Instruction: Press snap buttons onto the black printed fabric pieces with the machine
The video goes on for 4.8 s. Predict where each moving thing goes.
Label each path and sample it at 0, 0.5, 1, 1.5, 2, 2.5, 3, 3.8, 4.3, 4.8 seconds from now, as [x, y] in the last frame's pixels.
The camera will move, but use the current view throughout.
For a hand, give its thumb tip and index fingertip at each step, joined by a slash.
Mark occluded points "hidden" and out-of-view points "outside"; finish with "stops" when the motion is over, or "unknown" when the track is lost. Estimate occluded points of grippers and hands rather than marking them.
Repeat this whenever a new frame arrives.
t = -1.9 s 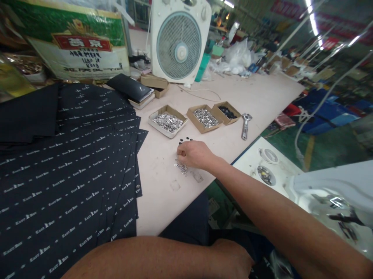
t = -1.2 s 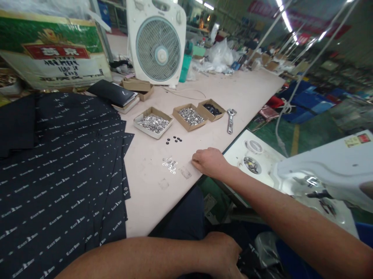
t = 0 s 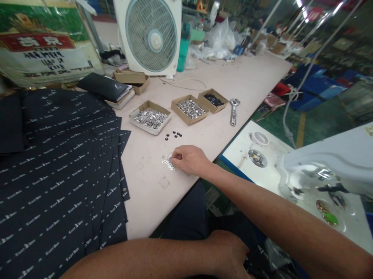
silver snap button part: hidden hidden hidden hidden hidden hidden hidden [168, 158] [183, 151] [185, 154]
left hand: outside/[253, 270] outside/[249, 269] outside/[253, 271] outside/[247, 273] outside/[248, 273] outside/[248, 274] outside/[246, 269] outside/[244, 270] outside/[249, 271] outside/[249, 270]
right hand: [174, 160]/[175, 162] [177, 159]/[176, 160] [174, 159]/[176, 160] [184, 153]/[184, 155] [184, 153]/[185, 155] [181, 154]/[181, 152] [182, 155]/[183, 156] [173, 158]/[171, 159] [186, 152]/[184, 153] [188, 154]/[186, 155]

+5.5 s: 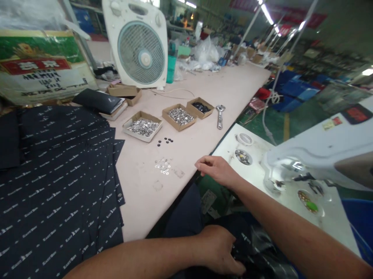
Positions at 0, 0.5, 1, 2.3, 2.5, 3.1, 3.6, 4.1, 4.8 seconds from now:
black printed fabric piece: [254, 250] [250, 238] [248, 229] [247, 225] [251, 228] [290, 251] [299, 242] [297, 235] [291, 223]
silver snap button part: [196, 164] [290, 192] [300, 185] [300, 184] [300, 184] hidden hidden hidden hidden
right hand: [197, 165]/[196, 170] [290, 191]/[287, 195] [298, 185]/[299, 187] [300, 186]/[300, 186] [302, 186]/[297, 186] [292, 236]/[286, 223] [295, 207]/[287, 203] [297, 205]/[293, 209] [296, 185]/[287, 180]

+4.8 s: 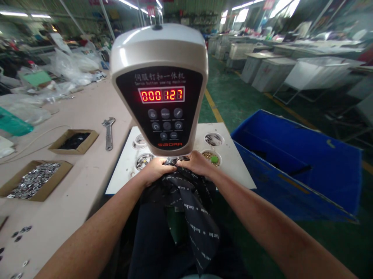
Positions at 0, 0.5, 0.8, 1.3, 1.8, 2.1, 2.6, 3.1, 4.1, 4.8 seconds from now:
left hand: [176, 169]/[176, 168] [176, 168]/[176, 167] [177, 168]/[177, 167] [175, 167]/[171, 167] [170, 165]/[167, 159] [170, 167]/[172, 161] [170, 167]/[171, 164] stops

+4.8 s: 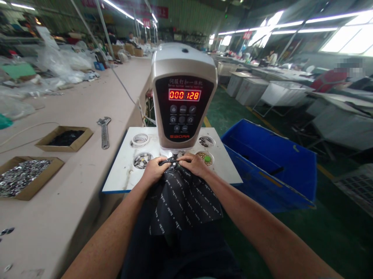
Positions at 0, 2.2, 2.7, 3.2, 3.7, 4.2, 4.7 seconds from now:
right hand: [181, 162]/[177, 161] outside outside [153, 254]/[147, 241] [164, 233]/[156, 243] [168, 230]/[165, 238] [148, 240]/[141, 236]

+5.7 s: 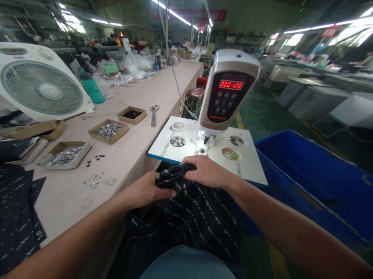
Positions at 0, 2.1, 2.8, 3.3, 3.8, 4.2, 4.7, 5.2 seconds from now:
black printed fabric piece: [185, 208] [163, 197] [180, 231] [188, 240] [191, 241] stops
black snap button cap: hidden [110, 153] [182, 212] [188, 220] [189, 224] [190, 229] [190, 225] [189, 224]
left hand: [175, 195]/[172, 195] [176, 207]/[175, 210] [172, 221]/[180, 218] [178, 233]/[184, 228] [183, 236]/[188, 230] [181, 235]/[186, 231] [183, 236]/[187, 231] [184, 233]/[188, 229]
right hand: [185, 174]/[181, 174] [111, 152]/[112, 153] [183, 215]/[183, 214] [189, 224]/[188, 221] [189, 228]/[189, 226] [191, 233]/[190, 230] [190, 228]/[191, 227] [192, 227]/[189, 227]

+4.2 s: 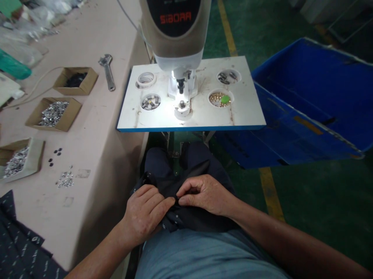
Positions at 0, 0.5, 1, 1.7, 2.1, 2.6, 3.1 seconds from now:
black printed fabric piece: [181, 213] [182, 212] [181, 211] [181, 208] [180, 202] [178, 193] [177, 195]
left hand: [167, 210]/[174, 202] [170, 209]/[175, 201] [169, 208]/[175, 200] [169, 204]/[176, 199] [172, 198]/[173, 197] [179, 198]/[170, 203] [182, 204]/[176, 206]
right hand: [178, 204]/[178, 199] [177, 199]/[179, 197] [180, 196]/[177, 196] [186, 198]/[178, 198] [182, 217]/[177, 195] [183, 194]/[181, 197] [183, 197]/[185, 199]

